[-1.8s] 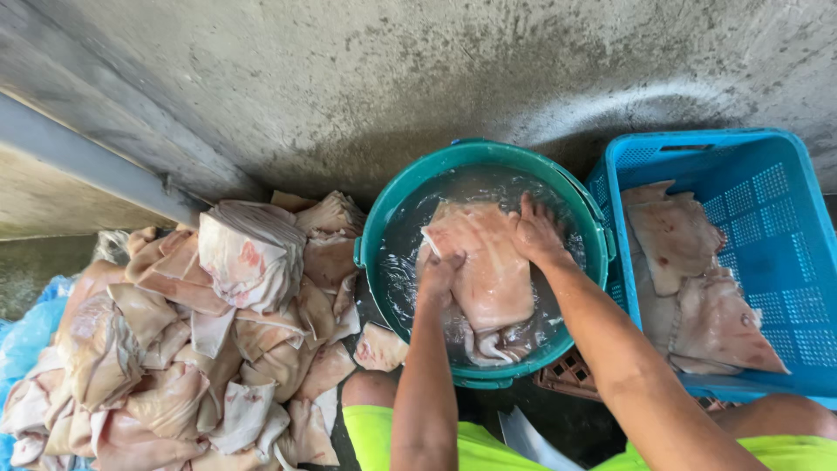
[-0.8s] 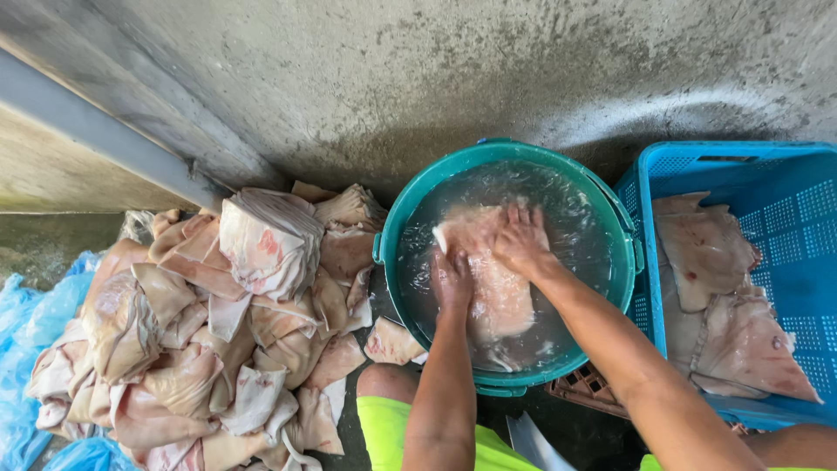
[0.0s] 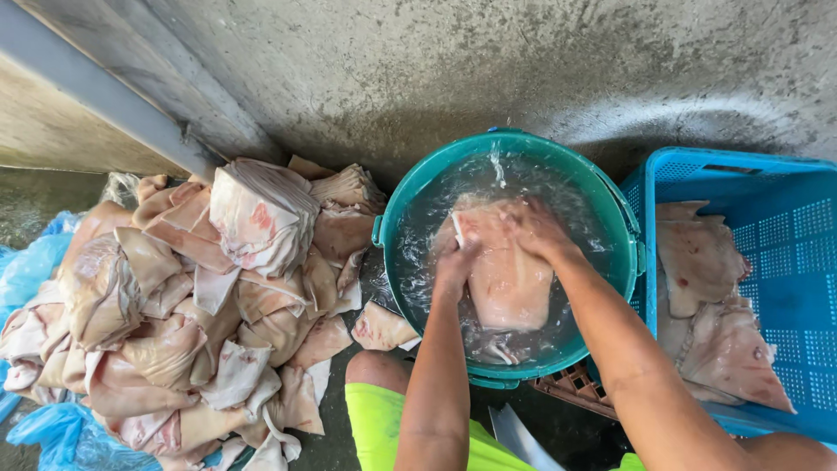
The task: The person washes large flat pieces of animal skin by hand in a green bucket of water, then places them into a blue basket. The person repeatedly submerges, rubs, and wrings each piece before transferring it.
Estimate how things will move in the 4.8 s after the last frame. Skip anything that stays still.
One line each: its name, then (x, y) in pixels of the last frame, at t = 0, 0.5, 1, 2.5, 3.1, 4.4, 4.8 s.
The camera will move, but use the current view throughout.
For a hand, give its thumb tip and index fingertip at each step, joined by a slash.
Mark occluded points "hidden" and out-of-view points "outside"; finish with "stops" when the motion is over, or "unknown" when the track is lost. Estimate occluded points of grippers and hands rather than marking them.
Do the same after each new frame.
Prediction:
rectangular piece of animal skin: (505, 267) (518, 206) (506, 242) (511, 238) (532, 247) (755, 271) (688, 321)
left hand: (478, 239)/(473, 232) (454, 209)/(476, 198) (458, 239)/(453, 231) (499, 280)/(494, 271) (493, 262)/(506, 241) (712, 264)/(694, 242) (656, 316)/(642, 291)
right hand: (503, 218)/(517, 193) (547, 193)/(566, 183) (523, 236)/(533, 205) (495, 204)/(498, 187) (496, 230)/(530, 201) (777, 290)/(788, 275) (718, 329)/(722, 319)

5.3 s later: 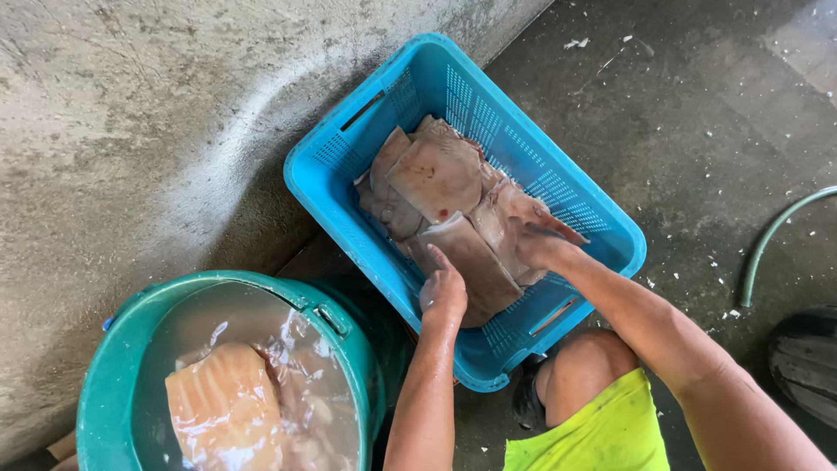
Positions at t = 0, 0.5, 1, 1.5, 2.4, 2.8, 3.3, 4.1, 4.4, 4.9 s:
rectangular piece of animal skin: (471, 267) (458, 294) stops
ridged tan piece of animal skin: (224, 406) (224, 406) (224, 419) outside outside stops
bunch of pale pink skin pieces: (309, 411) (309, 411) (309, 411) (309, 411) (283, 411) (297, 405) (260, 419) outside (216, 467) outside
left hand: (456, 288)/(426, 246) (428, 274)/(397, 227) (226, 411)/(181, 424) (227, 419)/(192, 425) (331, 397)/(254, 378) (285, 415)/(253, 403) (347, 465)/(262, 431) outside/(205, 459) outside/(148, 464) outside
right hand: (520, 239)/(518, 231) (447, 252)/(443, 221) (271, 375)/(265, 339) (265, 352)/(272, 349) (272, 371)/(282, 381) (290, 357)/(288, 349) (295, 402)/(292, 390) (221, 448)/(207, 415) (203, 405)/(198, 383) (169, 384)/(166, 366)

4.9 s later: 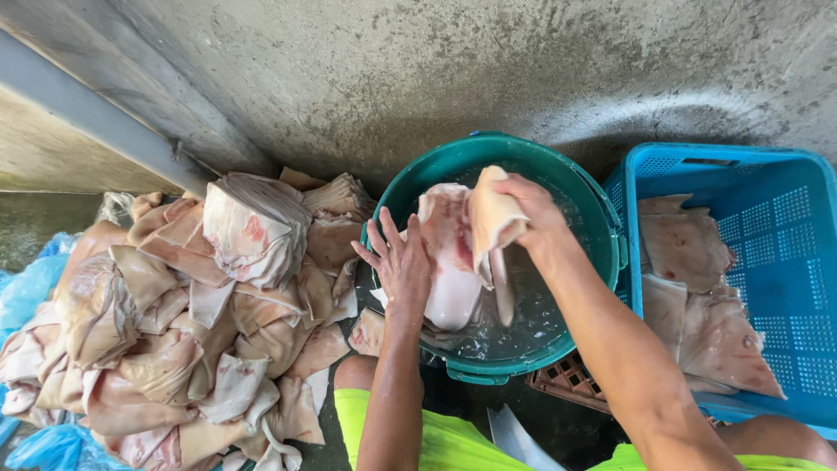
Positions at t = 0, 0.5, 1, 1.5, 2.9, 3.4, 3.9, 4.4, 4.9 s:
bunch of pale pink skin pieces: (445, 259) (403, 255) stops
irregular folded piece of animal skin: (494, 228) (477, 282) (480, 261) (471, 251) (465, 255) (475, 245) (487, 255) (480, 248) (481, 253)
left hand: (418, 245)/(411, 217) (462, 241)/(463, 233) (454, 242)/(441, 225) (439, 238)/(421, 223) (451, 232)/(441, 221) (482, 236)/(442, 215) (462, 237)/(472, 229) (470, 238)/(474, 232) (457, 240)/(465, 235)
right hand: (497, 184)/(491, 176) (469, 244)/(468, 236) (497, 215)/(505, 207) (505, 275)/(511, 255) (472, 256)/(472, 243) (480, 249)/(485, 233) (493, 246)/(490, 227) (494, 240)/(506, 219) (508, 238)/(515, 216)

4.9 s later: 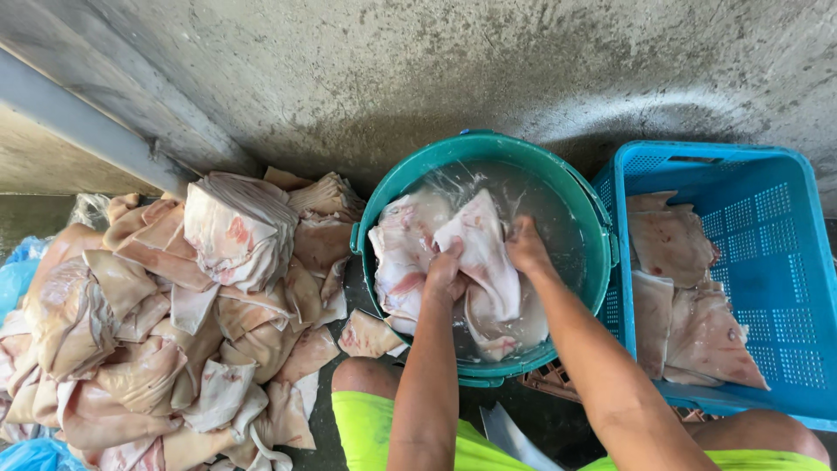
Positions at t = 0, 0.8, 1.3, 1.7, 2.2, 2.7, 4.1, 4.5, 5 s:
irregular folded piece of animal skin: (481, 251) (485, 263) (469, 241) (480, 229) (463, 247) (465, 261) (461, 251) (464, 253) (466, 260)
left hand: (457, 239)/(465, 233) (447, 238)/(473, 236) (414, 239)/(442, 229) (442, 230)/(467, 228) (462, 250)/(461, 238) (450, 242)/(451, 236) stops
right hand: (509, 237)/(516, 214) (464, 239)/(462, 236) (452, 261)/(456, 230) (493, 223)/(484, 215) (467, 247)/(464, 224) (489, 233)/(494, 223) (450, 240)/(451, 226) (455, 242)/(449, 239) (449, 252)/(442, 250)

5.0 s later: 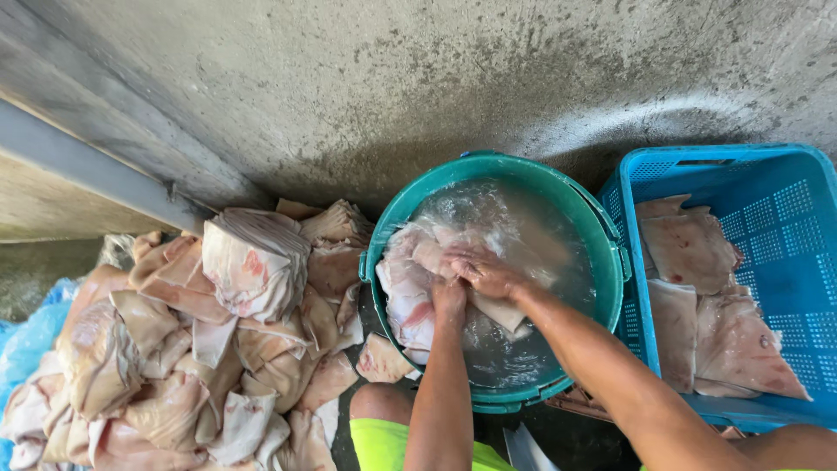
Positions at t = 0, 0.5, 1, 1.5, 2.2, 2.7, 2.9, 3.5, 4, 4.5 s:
irregular folded piece of animal skin: (473, 275) (479, 278) (482, 275) (507, 241) (507, 226) (532, 217) (548, 209) (673, 194) (707, 248) (639, 223)
left hand: (459, 263)/(460, 252) (470, 269)/(465, 258) (473, 268)/(464, 255) (494, 247)/(493, 220) (503, 247)/(473, 209) (529, 241)/(501, 211) (538, 230)/(509, 198) (663, 217)/(627, 170) (700, 255)/(661, 212) (644, 261)/(634, 215)
right hand: (456, 268)/(449, 266) (474, 241)/(473, 240) (482, 244)/(488, 233) (552, 253)/(519, 217) (527, 245)/(556, 201) (555, 241)/(591, 201) (568, 232)/(611, 193) (686, 225)/(749, 188) (722, 258)/(759, 232) (642, 249)/(659, 227)

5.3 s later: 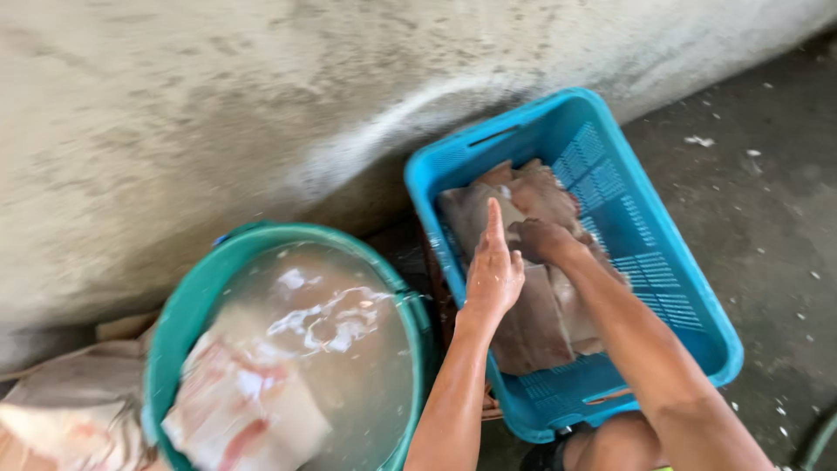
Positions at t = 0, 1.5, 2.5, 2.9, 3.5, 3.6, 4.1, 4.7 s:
bunch of pale pink skin pieces: (243, 398) (244, 410) outside (237, 423) outside stops
pointed piece of animal skin: hidden (278, 394) (280, 383) (328, 366) (310, 357) (316, 341) (323, 356) (314, 352)
left hand: (515, 256)/(486, 204) (246, 405)/(175, 420) (272, 416)/(267, 407) (281, 386)/(278, 368) (225, 383)/(292, 354) (265, 377)/(297, 359) (288, 376)/(296, 369) (268, 352)/(302, 344)
right hand: (511, 245)/(510, 233) (312, 385)/(323, 342) (270, 377)/(276, 361) (335, 364)/(339, 371) (335, 345)/(307, 326) (342, 320)/(322, 298) (306, 369)/(299, 340) (283, 370)/(287, 347)

